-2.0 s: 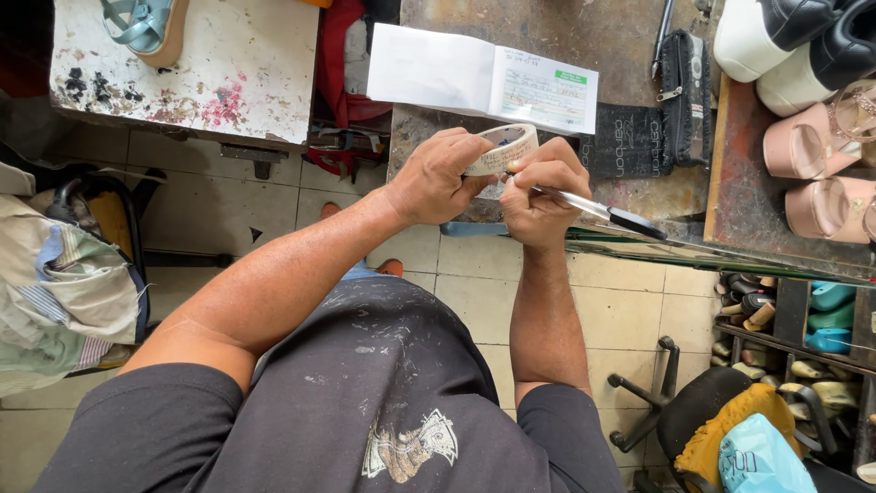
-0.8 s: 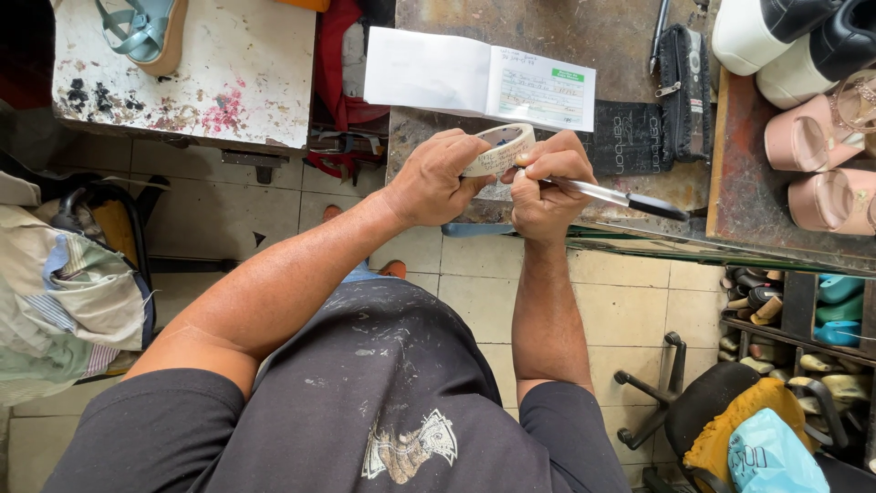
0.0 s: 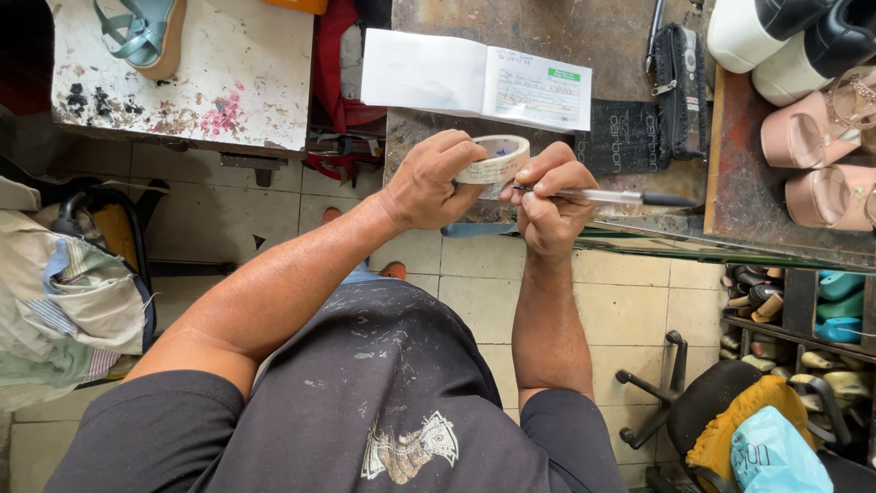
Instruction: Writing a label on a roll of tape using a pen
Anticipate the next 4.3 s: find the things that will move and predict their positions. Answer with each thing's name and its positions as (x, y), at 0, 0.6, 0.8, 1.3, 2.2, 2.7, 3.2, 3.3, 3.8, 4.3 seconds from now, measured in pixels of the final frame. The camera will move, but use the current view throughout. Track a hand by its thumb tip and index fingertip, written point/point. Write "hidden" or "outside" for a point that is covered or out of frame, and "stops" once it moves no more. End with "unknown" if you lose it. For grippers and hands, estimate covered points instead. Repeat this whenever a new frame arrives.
clear ballpoint pen with black cap: (608, 196) (589, 224) (591, 209) (593, 198) (581, 208) (579, 210) (577, 209) (577, 210) (584, 207) (588, 204)
left hand: (486, 176)/(485, 165) (491, 182)/(474, 174) (486, 182)/(465, 175) stops
right hand: (521, 190)/(540, 197) (515, 182)/(527, 199) (513, 176)/(527, 188) (507, 170)/(522, 183) (503, 177)/(513, 190) (501, 179)/(512, 191) (501, 178)/(511, 191) (500, 178)/(509, 192) (504, 177)/(516, 192) (508, 172)/(518, 188)

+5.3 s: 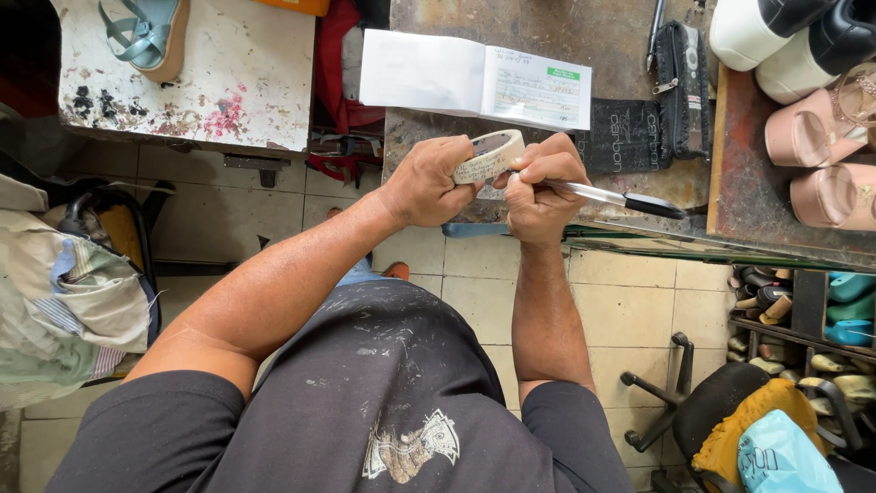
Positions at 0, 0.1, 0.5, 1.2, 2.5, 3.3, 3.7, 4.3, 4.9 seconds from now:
clear ballpoint pen with black cap: (600, 194) (598, 194) (601, 193) (547, 234) (591, 250) (603, 193) (597, 198) (594, 198) (609, 186)
left hand: (480, 179)/(460, 174) (482, 179)/(459, 173) (481, 178)/(460, 173) (478, 177)/(462, 172) (483, 184)/(477, 164) (502, 190)/(485, 184) (498, 189)/(486, 182) (497, 191)/(488, 180) (502, 189)/(498, 171)
right hand: (512, 167)/(526, 184) (512, 164)/(524, 183) (514, 163)/(528, 180) (529, 196)/(527, 187) (544, 211)/(538, 210) (515, 177)/(529, 184) (511, 180)/(523, 187) (510, 179)/(521, 186) (528, 165)/(544, 174)

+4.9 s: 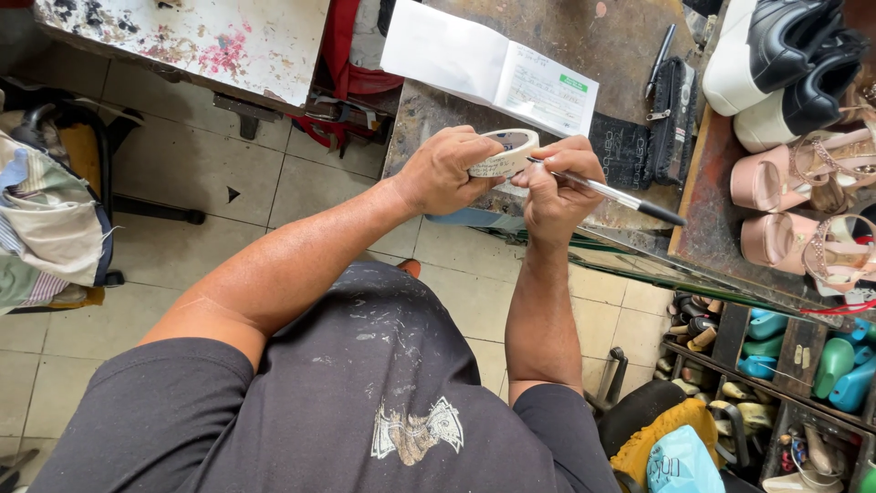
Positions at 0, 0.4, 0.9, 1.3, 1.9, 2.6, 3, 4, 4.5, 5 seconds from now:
roll of masking tape: (505, 152) (509, 151) (524, 142) (511, 148) (505, 152) (507, 151) (507, 151) (501, 155) (504, 149) (504, 145)
clear ballpoint pen with black cap: (606, 190) (605, 200) (640, 172) (618, 185) (595, 198) (592, 199) (595, 196) (605, 194) (593, 196) (588, 191)
left hand: (506, 177)/(506, 160) (497, 178)/(507, 139) (488, 161)/(498, 127) (494, 171)/(504, 135) (490, 175)/(490, 163) (492, 175)/(485, 165) (491, 174)/(485, 165) (495, 177)/(497, 160) (498, 175)/(498, 155) (499, 173)/(503, 154)
right hand: (536, 158)/(550, 169) (551, 150)/(557, 163) (585, 136)/(598, 143) (561, 147)/(570, 156) (521, 166)/(530, 175) (521, 167)/(528, 177) (525, 163)/(533, 175) (526, 181)/(542, 188) (521, 166)/(533, 176) (517, 157)/(527, 165)

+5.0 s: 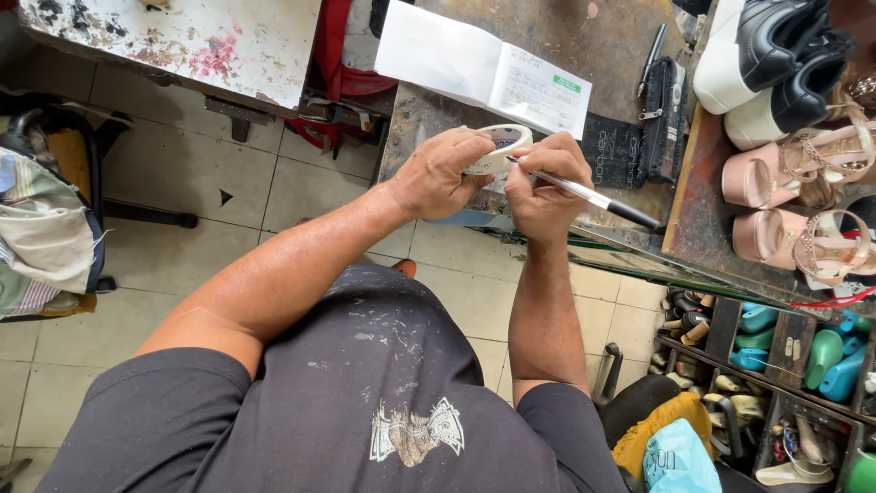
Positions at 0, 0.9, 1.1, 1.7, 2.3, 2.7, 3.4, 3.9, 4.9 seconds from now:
clear ballpoint pen with black cap: (584, 192) (584, 194) (589, 192) (590, 191) (594, 187) (601, 180) (600, 180) (601, 179) (587, 191)
right hand: (513, 159)/(523, 166) (515, 159)/(525, 168) (516, 158)/(524, 166) (521, 155)/(530, 166) (525, 151)/(536, 162) (531, 149)/(544, 161) (529, 148)/(540, 160) (532, 148)/(544, 159) (516, 160)/(526, 171)

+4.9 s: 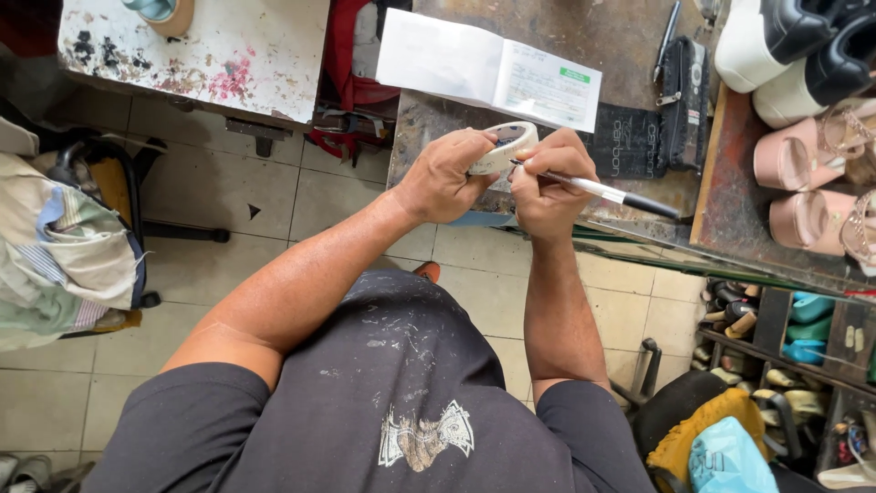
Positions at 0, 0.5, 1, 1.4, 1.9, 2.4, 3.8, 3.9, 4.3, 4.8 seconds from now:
clear ballpoint pen with black cap: (595, 188) (589, 189) (593, 186) (596, 183) (600, 183) (605, 182) (609, 172) (611, 173) (612, 173) (619, 165)
right hand: (520, 160)/(530, 171) (516, 157)/(523, 167) (519, 159)/(527, 170) (523, 155)/(531, 166) (528, 151)/(536, 165) (530, 150)/(539, 165) (533, 147)/(544, 161) (534, 147)/(546, 159) (534, 148)/(546, 161) (539, 146)/(554, 157)

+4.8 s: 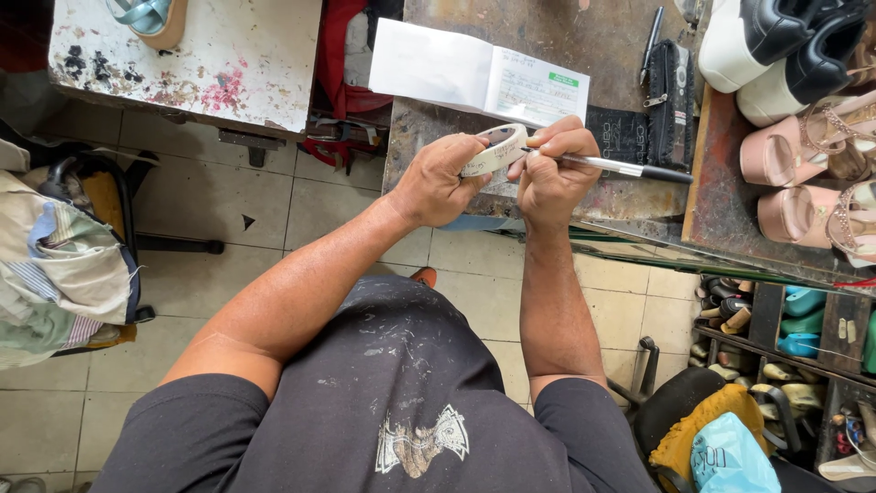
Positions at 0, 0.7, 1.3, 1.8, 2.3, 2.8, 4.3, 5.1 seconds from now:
clear ballpoint pen with black cap: (608, 164) (588, 178) (581, 182) (579, 182) (584, 181) (589, 177) (595, 174) (597, 173)
right hand: (529, 148)/(544, 158) (510, 158)/(522, 169) (508, 159)/(517, 170) (507, 160)/(517, 170) (511, 157)/(520, 170) (515, 154)/(526, 168) (512, 156)/(526, 170) (520, 152)/(531, 166)

